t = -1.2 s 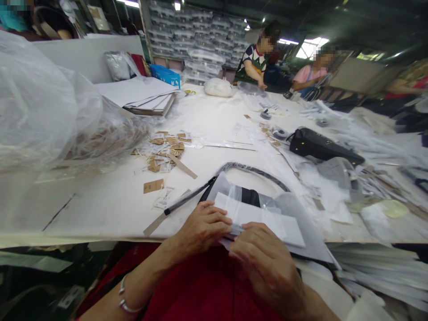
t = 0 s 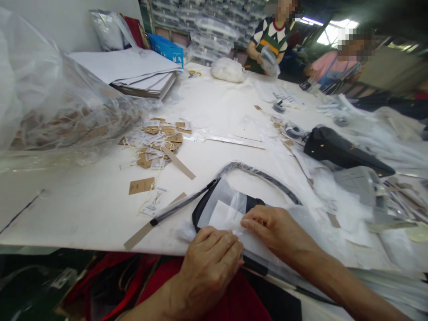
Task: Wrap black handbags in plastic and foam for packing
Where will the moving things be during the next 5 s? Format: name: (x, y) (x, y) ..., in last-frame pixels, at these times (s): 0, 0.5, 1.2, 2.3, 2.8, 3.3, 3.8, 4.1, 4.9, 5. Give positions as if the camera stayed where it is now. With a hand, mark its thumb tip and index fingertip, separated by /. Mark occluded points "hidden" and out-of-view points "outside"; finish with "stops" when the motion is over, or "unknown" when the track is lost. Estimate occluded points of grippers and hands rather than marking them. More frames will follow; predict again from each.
black handbag wrapped in foam and film: (253, 236) (244, 233) (241, 220) (248, 229) (249, 232) (260, 250) (276, 268) (282, 275) (279, 287) (272, 280)
left hand: (240, 255)/(246, 248) (240, 255)/(245, 244) (241, 253)/(242, 240) (242, 254)/(243, 241) (242, 256)/(243, 242) (241, 261)/(244, 243) (171, 229)/(179, 214) (162, 224)/(169, 210) (159, 227)/(167, 217) (146, 216)/(152, 207)
right hand: (243, 218)/(244, 229) (243, 209)/(236, 208) (245, 195)/(242, 198) (232, 196)/(234, 177) (239, 193)/(241, 174) (267, 202)/(266, 177) (251, 260)/(243, 232) (255, 261)/(241, 236) (263, 264)/(242, 240) (264, 265)/(244, 241)

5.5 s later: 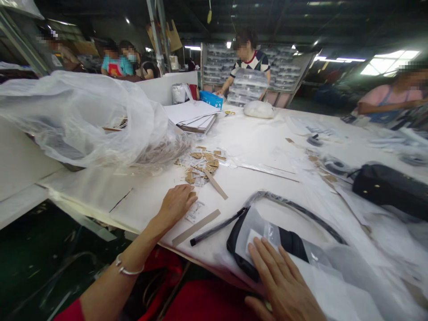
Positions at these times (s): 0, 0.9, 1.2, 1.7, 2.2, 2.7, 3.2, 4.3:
black handbag wrapped in foam and film: (291, 266) (403, 247) (351, 233) (315, 256) (337, 269) stops
brown and white hang tags on a string: hidden (194, 176) (194, 177) (193, 192) (229, 220) (278, 293) (314, 319) outside
left hand: (194, 197)/(194, 191) (200, 190)/(199, 193) (197, 185)/(196, 189) (196, 183)/(196, 183) (237, 212)/(239, 210) (294, 267)/(292, 264) (269, 241)/(266, 240) (294, 280)/(299, 283)
right hand: (255, 286)/(250, 249) (372, 217)/(405, 189) (404, 234)/(399, 220) (352, 264)/(338, 250) unknown

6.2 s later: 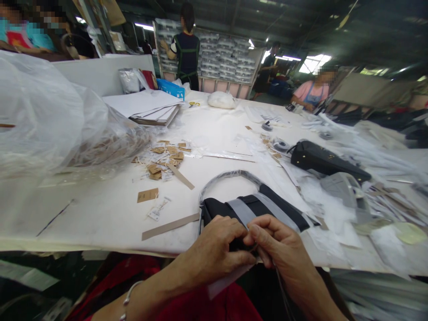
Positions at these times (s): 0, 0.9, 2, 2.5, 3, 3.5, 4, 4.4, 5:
brown and white hang tags on a string: (280, 284) (275, 287) (263, 289) (278, 290) (284, 291) (281, 294) (276, 294) (270, 292) (244, 270)
left hand: (253, 260)/(245, 251) (257, 247)/(245, 255) (257, 236)/(247, 235) (246, 231)/(243, 241) (239, 238)/(241, 241) (241, 244)/(240, 245) (241, 240)/(239, 241) (239, 243)/(240, 243) (242, 245)/(241, 245)
right hand: (249, 225)/(248, 232) (249, 226)/(246, 230) (249, 222)/(244, 215) (246, 227)/(245, 228) (242, 236)/(241, 240) (247, 227)/(249, 236) (245, 236)/(245, 245) (246, 231)/(247, 243) (253, 238)/(249, 248)

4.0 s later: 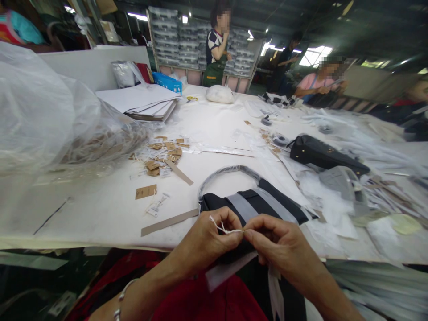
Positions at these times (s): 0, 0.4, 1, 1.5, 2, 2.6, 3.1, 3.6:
brown and white hang tags on a string: (275, 287) (269, 285) (243, 264) (305, 254) (278, 174) (274, 170) (269, 171) (292, 177)
left hand: (240, 235)/(238, 236) (238, 237)/(239, 237) (241, 240)/(240, 240) (241, 207)/(249, 208) (247, 183)/(255, 182) (262, 167)/(264, 170) (264, 175)/(262, 177) (227, 162)/(227, 164)
right hand: (244, 231)/(244, 240) (245, 226)/(246, 237) (252, 233)/(248, 242) (273, 199)/(278, 212) (275, 173)/(273, 176) (266, 172)/(262, 174) (265, 174)/(263, 174) (281, 170)/(281, 172)

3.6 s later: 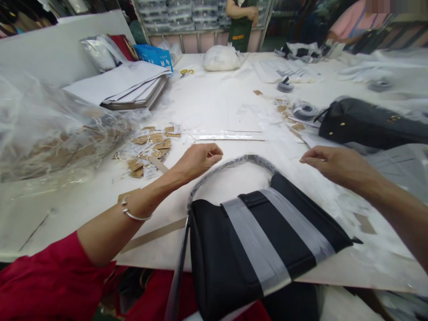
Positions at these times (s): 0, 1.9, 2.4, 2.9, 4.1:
black handbag wrapped in foam and film: (259, 241) hidden (257, 221) stops
brown and white hang tags on a string: (321, 169) hidden hidden (370, 271) (238, 196)

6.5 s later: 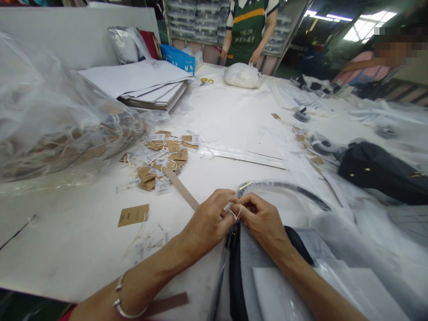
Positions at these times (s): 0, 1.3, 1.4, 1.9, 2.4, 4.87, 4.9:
brown and white hang tags on a string: (233, 210) (215, 193) (218, 196) (218, 192) (218, 211) hidden hidden
long brown cardboard strip: (159, 306) (159, 306) (159, 306) (159, 305) (226, 249) (220, 184) (220, 184)
coiled strap in plastic: (324, 146) (324, 146) (324, 146) (324, 146) (324, 146) (332, 135) (336, 133)
left hand: (233, 213)/(239, 202) (205, 185)/(203, 188) (205, 186)/(205, 188) (208, 177)/(207, 176) (177, 246)/(190, 221) unknown
right hand: (233, 205)/(238, 209) (238, 212)/(234, 210) (224, 239)/(221, 237) (176, 309)/(176, 295) (265, 307)/(256, 299) (328, 141)/(339, 129) (332, 138)/(345, 127)

